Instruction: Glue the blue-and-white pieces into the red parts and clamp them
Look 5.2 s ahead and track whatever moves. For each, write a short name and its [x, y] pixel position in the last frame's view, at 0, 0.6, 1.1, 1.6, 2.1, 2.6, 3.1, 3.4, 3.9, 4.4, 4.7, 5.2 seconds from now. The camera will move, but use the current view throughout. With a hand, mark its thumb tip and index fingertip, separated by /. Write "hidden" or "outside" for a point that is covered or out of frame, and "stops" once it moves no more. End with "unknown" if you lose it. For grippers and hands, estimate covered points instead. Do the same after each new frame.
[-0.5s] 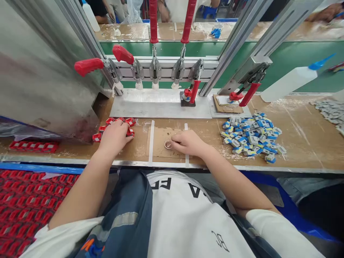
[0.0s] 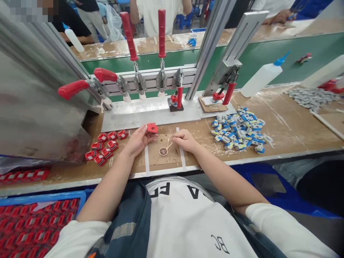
red plastic part: [153, 129] [153, 134] [156, 135] [157, 135] [157, 135] [155, 130] [157, 129] [165, 130] [168, 132] [167, 138] [169, 140] [173, 127]
thin glue applicator stick: [170, 145] [168, 133] [164, 132] [165, 133] [165, 133] [167, 149] [165, 150] hidden hidden hidden hidden hidden
blue-and-white piece: hidden hidden hidden hidden hidden hidden hidden [202, 117] [189, 126] [185, 134] [179, 138] [180, 127]
left hand: [149, 126]/[153, 125] [157, 137]/[156, 127] [158, 139]/[159, 130] [157, 139]/[159, 130] [157, 139]/[160, 130] [159, 137]/[153, 124] [163, 135]/[155, 122] [169, 137]/[163, 121] [172, 138]/[169, 124] [173, 147]/[165, 131] [173, 146]/[170, 133] [176, 134]/[179, 119]
right hand: [170, 139]/[181, 142] [173, 130]/[181, 140] [165, 129]/[174, 138] [166, 130]/[176, 137] [166, 129]/[175, 137] [164, 145]/[174, 147] [213, 124]/[216, 122] [200, 120]/[198, 113] [191, 130]/[186, 119] [184, 141]/[180, 126] [178, 143]/[173, 131] [179, 130]/[177, 122]

